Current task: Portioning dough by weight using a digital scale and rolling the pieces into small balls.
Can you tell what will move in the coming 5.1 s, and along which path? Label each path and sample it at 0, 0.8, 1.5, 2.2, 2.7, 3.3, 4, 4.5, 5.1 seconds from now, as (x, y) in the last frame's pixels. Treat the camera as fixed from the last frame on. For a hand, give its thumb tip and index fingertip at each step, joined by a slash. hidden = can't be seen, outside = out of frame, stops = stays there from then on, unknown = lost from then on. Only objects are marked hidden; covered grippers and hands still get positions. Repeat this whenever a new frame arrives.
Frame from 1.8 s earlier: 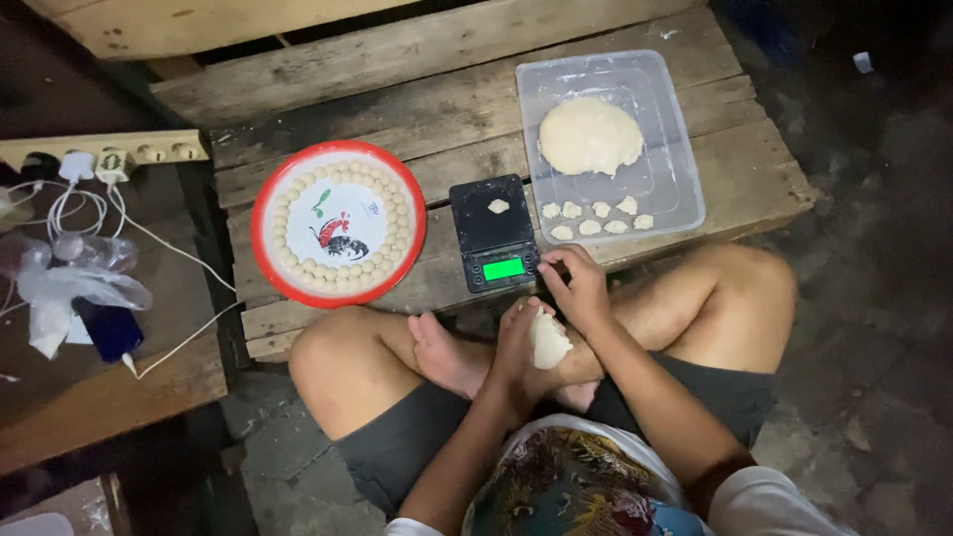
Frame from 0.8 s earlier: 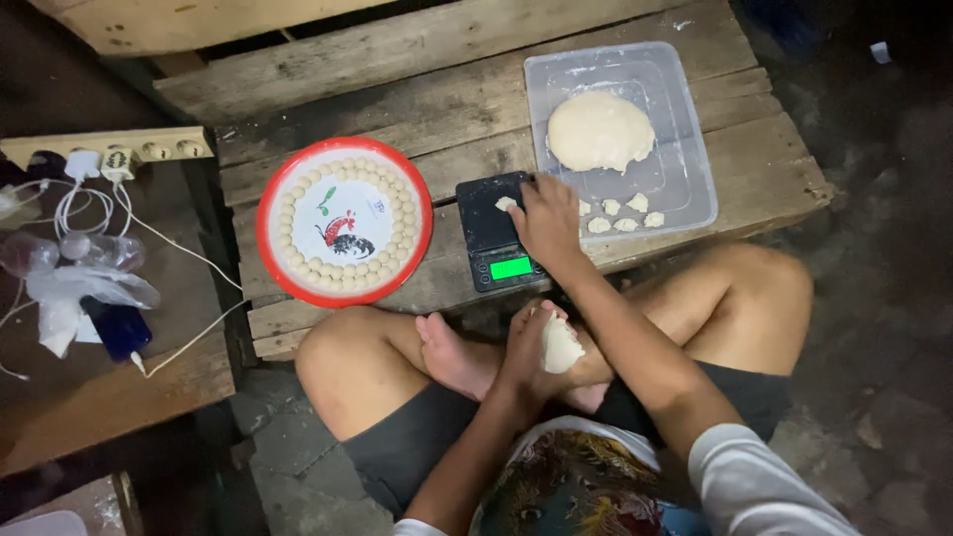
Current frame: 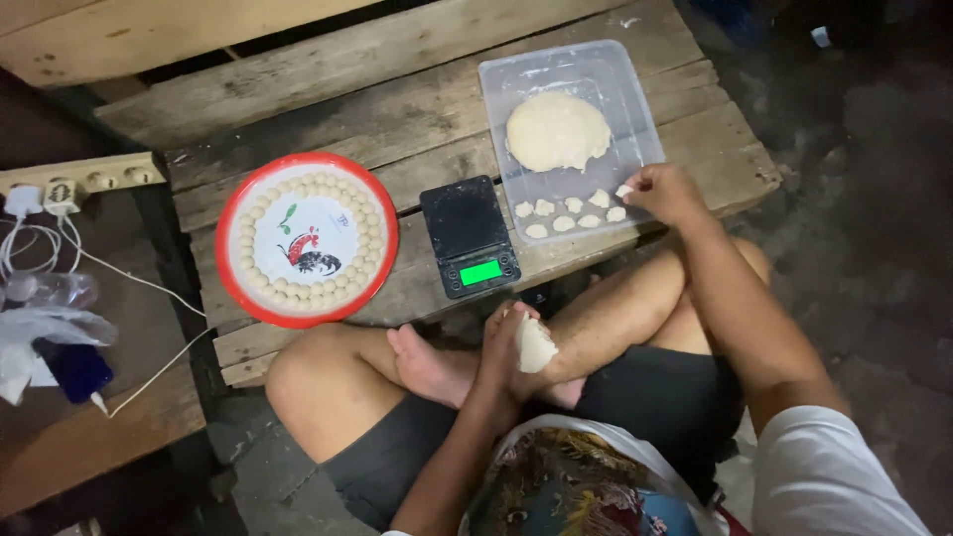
palm-sized dough lump: (535, 345) (527, 340) (517, 323) (520, 325) (519, 331) (532, 334) (520, 322) (524, 330) (517, 323)
left hand: (521, 308)/(536, 319) (493, 303)/(535, 313) (538, 324)/(517, 297) (542, 327)/(519, 305) (534, 328)/(513, 305) (555, 327)/(530, 310) (533, 304)/(517, 299) (545, 321)/(526, 306) (530, 300)/(512, 302)
right hand: (628, 202)/(630, 192) (594, 230)/(603, 224) (536, 339)/(539, 323) (540, 335)/(540, 312) (560, 349)/(554, 336) (491, 216)/(484, 198) (533, 265)/(536, 276) (545, 334)/(543, 324) (570, 269)/(566, 268)

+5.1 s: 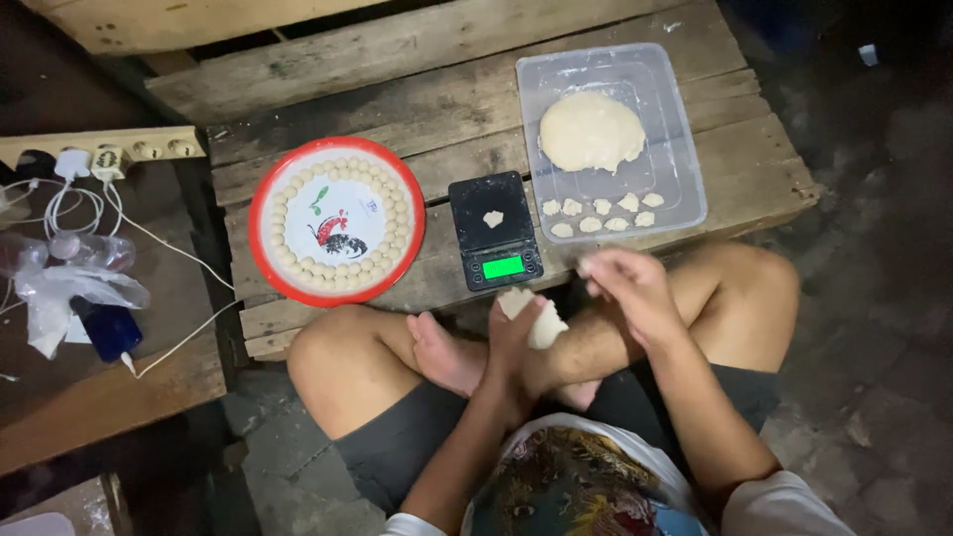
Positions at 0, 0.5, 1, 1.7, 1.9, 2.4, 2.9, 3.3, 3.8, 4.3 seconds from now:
small dough piece: (493, 219) (493, 219) (493, 219) (493, 219) (493, 219) (493, 219) (508, 207) (546, 181) (540, 188) (540, 188)
left hand: (549, 295)/(530, 296) (560, 301)/(538, 297) (559, 309)/(536, 298) (544, 302)/(523, 300) (543, 301)/(522, 299) (546, 301)/(522, 299) (543, 297)/(523, 299) (546, 297)/(527, 297) (548, 301)/(527, 298) (534, 296)/(510, 296)
right hand: (592, 264)/(588, 263) (488, 213)/(490, 203) (569, 318)/(560, 308) (560, 325)/(558, 322) (561, 319)/(559, 322) (526, 217)/(529, 212) (508, 210)/(514, 205) (552, 182)/(547, 184) (551, 210)/(553, 212) (542, 340)/(546, 318)

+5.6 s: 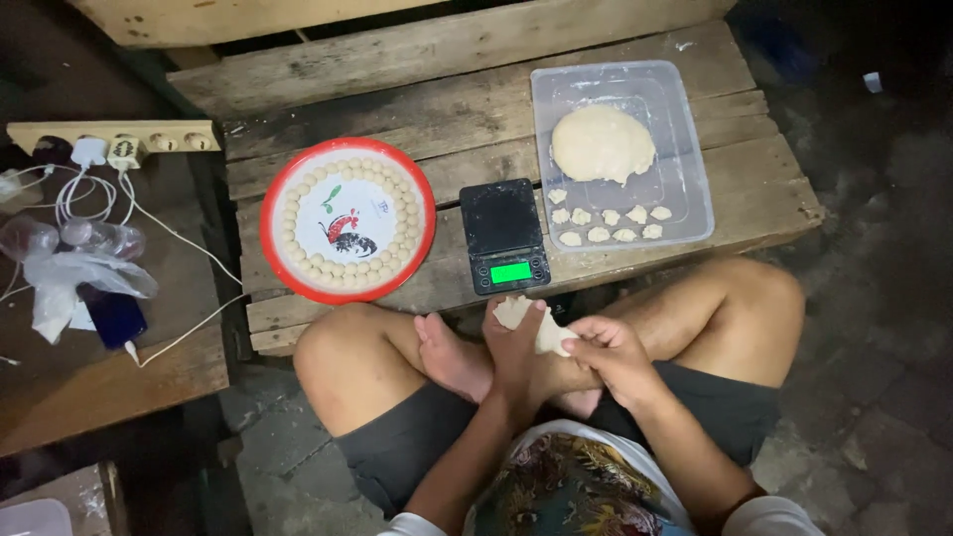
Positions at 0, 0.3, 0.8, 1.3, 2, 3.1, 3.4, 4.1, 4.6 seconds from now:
palm-sized dough lump: (533, 325) (519, 317) (554, 329) (552, 329) (562, 344) (559, 340) (558, 339) (568, 324) (560, 315)
small dough piece: (567, 342) (593, 292) (524, 223) (521, 215) stops
left hand: (543, 297)/(516, 301) (533, 288)/(511, 293) (578, 315)/(551, 305) (572, 312)/(549, 304) (542, 320)/(564, 318) (506, 306)/(539, 296) (562, 329)/(557, 294) (537, 315)/(550, 294) (544, 301)/(541, 281)
right hand: (567, 347)/(565, 338) (603, 297)/(597, 283) (519, 212)/(521, 208) (540, 201)/(533, 195) (547, 360)/(569, 308) (524, 337)/(525, 297) (597, 318)/(597, 270) (551, 315)/(561, 320) (549, 335)/(556, 302)

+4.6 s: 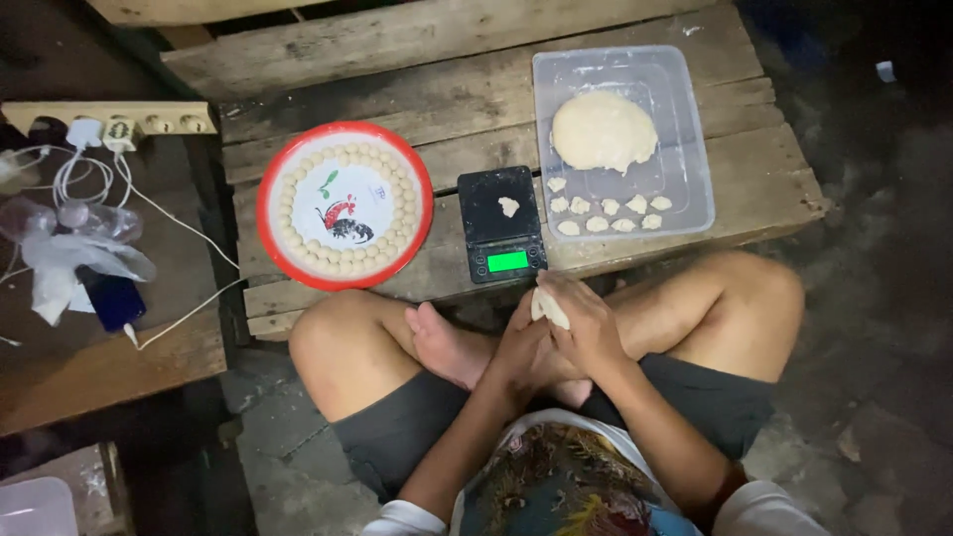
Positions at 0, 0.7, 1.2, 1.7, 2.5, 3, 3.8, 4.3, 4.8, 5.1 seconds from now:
palm-sized dough lump: (548, 308) (542, 307) (532, 319) (544, 316) (549, 319) (547, 316) (550, 314) (549, 313) (557, 319) (566, 324)
left hand: (533, 294)/(531, 274) (531, 312)/(528, 267) (500, 283)/(512, 311) (558, 312)/(548, 291) (566, 309)/(557, 294) (561, 303)/(553, 289) (566, 305)/(555, 291) (567, 304)/(557, 291) (577, 310)/(566, 296) (587, 322)/(580, 307)
right hand: (535, 329)/(543, 295) (532, 327)/(550, 289) (528, 340)/(538, 302) (569, 311)/(566, 284) (577, 310)/(575, 305) (583, 283)/(582, 281) (562, 231)/(561, 238) (526, 192)/(533, 196) (593, 229)/(589, 234) (646, 377)/(637, 391)

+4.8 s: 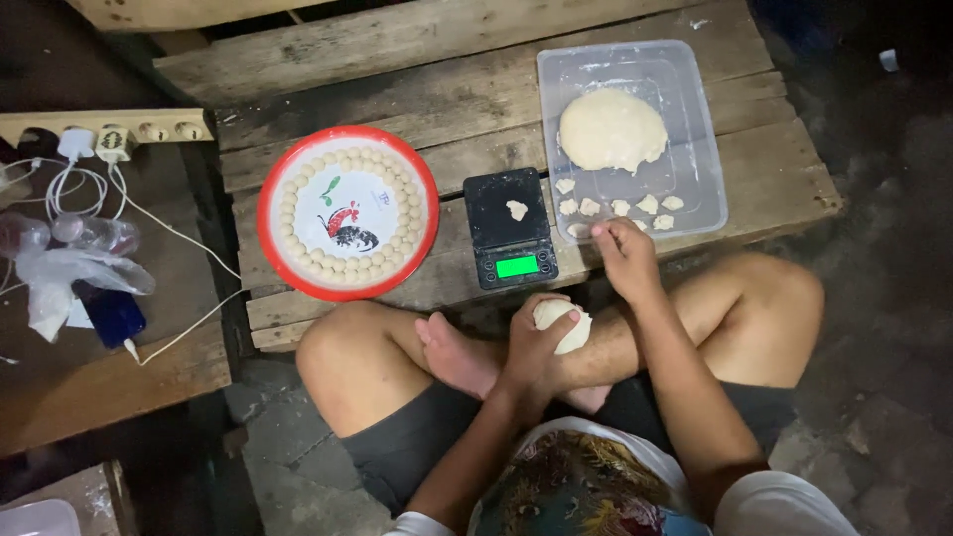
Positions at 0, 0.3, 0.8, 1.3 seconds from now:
palm-sized dough lump: (561, 325) (571, 330) (574, 326) (579, 343)
left hand: (581, 316)/(570, 301) (593, 327)/(585, 312) (593, 330)/(590, 314) (602, 339)/(591, 323)
right hand: (595, 232)/(591, 237) (660, 396)/(650, 408) (586, 390)/(593, 390) (522, 214)/(530, 203)

